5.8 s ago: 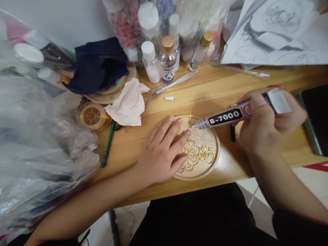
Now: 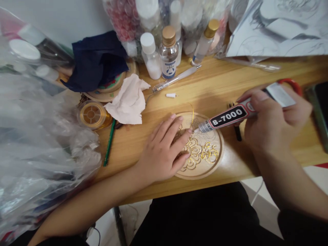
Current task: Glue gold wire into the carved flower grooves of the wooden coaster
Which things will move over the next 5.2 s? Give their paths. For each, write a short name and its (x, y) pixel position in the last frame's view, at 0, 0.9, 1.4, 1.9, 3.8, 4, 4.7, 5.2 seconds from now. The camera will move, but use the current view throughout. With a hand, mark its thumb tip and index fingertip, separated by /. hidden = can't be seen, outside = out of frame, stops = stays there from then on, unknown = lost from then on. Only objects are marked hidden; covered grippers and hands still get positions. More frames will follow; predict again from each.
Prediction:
B-7000 glue tube: (241, 112) (246, 90) (248, 98) (177, 89) (178, 122) (184, 119) (176, 136) (176, 134)
small white glue cap: (171, 95) (171, 95) (171, 95) hidden (155, 118) (157, 114) hidden hidden
left hand: (186, 152)/(191, 132) (186, 154)/(191, 132) (188, 155)/(191, 133) (190, 156)/(191, 132) (183, 151)/(186, 126) (184, 153)/(189, 133) stops
right hand: (251, 94)/(241, 103) (271, 73)/(261, 85) (231, 117)/(231, 108) (171, 98)/(167, 94) (151, 124)/(159, 133) (153, 117)/(158, 123) unknown

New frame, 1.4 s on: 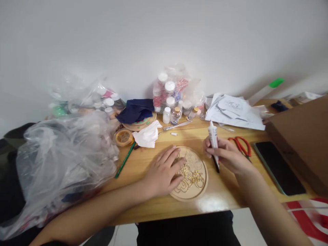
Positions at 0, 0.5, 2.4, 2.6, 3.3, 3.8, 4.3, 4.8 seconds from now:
B-7000 glue tube: (214, 142) (177, 132) (178, 150) (181, 148) (176, 152) stops
small white glue cap: (174, 134) hidden (167, 143) (170, 141) (179, 128) (184, 127) stops
right hand: (204, 149)/(206, 146) (174, 135)/(172, 133) (166, 145)/(168, 151) (168, 141)/(169, 145) (181, 124)/(180, 131) (187, 121)/(183, 128) stops

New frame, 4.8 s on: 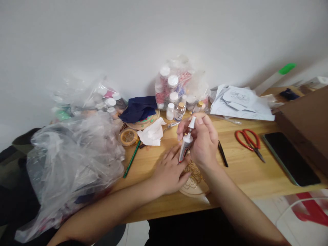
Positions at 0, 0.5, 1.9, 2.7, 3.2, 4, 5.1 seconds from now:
B-7000 glue tube: (186, 147) (184, 147) (200, 128) (205, 130) stops
small white glue cap: (192, 122) (192, 125) (188, 126) (182, 128) stops
black tweezers: (223, 154) (223, 154) (223, 154) (224, 152) (238, 146) (213, 125) (212, 146)
right hand: (195, 116)/(192, 124) (198, 120)/(193, 124) (186, 129)/(182, 131) (231, 148)/(226, 150) (230, 148)/(232, 148) (211, 129)/(211, 129) (204, 154)/(200, 148)

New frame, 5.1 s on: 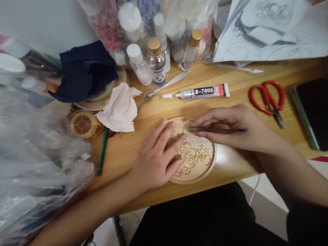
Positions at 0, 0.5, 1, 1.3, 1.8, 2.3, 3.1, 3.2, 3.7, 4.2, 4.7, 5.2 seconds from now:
black tweezers: (216, 130) (210, 129) (207, 134) (204, 138) (200, 149) (198, 160) (264, 166) (271, 167) (249, 147) (238, 142) (240, 145) (192, 141)
left hand: (180, 157)/(186, 137) (181, 157)/(185, 136) (182, 158)/(184, 136) (182, 158)/(185, 137) (183, 159)/(183, 138) (182, 159)/(182, 137) (192, 170)/(175, 146) (187, 172)/(172, 147) (184, 177)/(180, 140) (185, 176)/(179, 139) stops
right hand: (201, 137)/(195, 128) (197, 134)/(190, 132) (196, 137)/(188, 135) (191, 137)/(189, 138) (191, 139)/(188, 139) (188, 143)/(186, 141) (226, 141)/(227, 136) (233, 139)/(234, 133) (226, 131)/(230, 126) (222, 130)/(226, 125) (225, 133)/(230, 127) (185, 141)/(177, 140)

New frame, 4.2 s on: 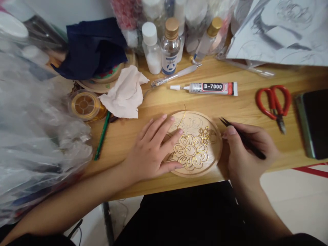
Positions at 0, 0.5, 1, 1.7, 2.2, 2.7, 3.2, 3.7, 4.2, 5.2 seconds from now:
black tweezers: (243, 138) (248, 140) (206, 130) (201, 129) (200, 135) (195, 141) (195, 142) (234, 141) (258, 147) (253, 137)
gold wire strand: (183, 117) (183, 117) (183, 117) (184, 117) (186, 118) (181, 123) hidden hidden hidden (181, 130)
left hand: (184, 168)/(182, 132) (184, 166)/(181, 133) (184, 166)/(182, 133) (184, 163)/(181, 133) (183, 162)/(181, 132) (183, 161)/(179, 134) (182, 160)/(179, 133) (180, 158)/(181, 133) (183, 164)/(183, 135) (206, 167)/(186, 141)
right hand: (227, 127)/(231, 123) (230, 130)/(236, 124) (189, 133)/(182, 131) (185, 132)/(180, 130) (185, 134)/(181, 131) (184, 136)/(179, 133) (184, 136)/(179, 135) (217, 135)/(219, 128) (235, 137)/(238, 131) (230, 131)/(233, 125)

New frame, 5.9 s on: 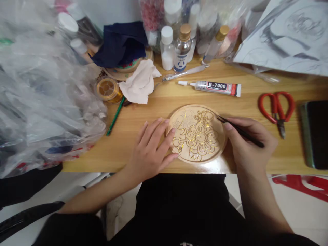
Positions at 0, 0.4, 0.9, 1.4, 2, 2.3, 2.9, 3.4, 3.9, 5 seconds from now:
black tweezers: (241, 132) (243, 139) (197, 151) (196, 150) (199, 149) (220, 134) (199, 129) (199, 127) (197, 125) (191, 137)
right hand: (224, 125)/(227, 119) (226, 130)/(230, 119) (186, 152)/(185, 137) (185, 152)/(184, 137) (188, 151)/(186, 137) (220, 136)/(202, 123) (187, 131)/(183, 127) (185, 130)/(183, 128) (184, 130)/(179, 127) (181, 132)/(178, 133)

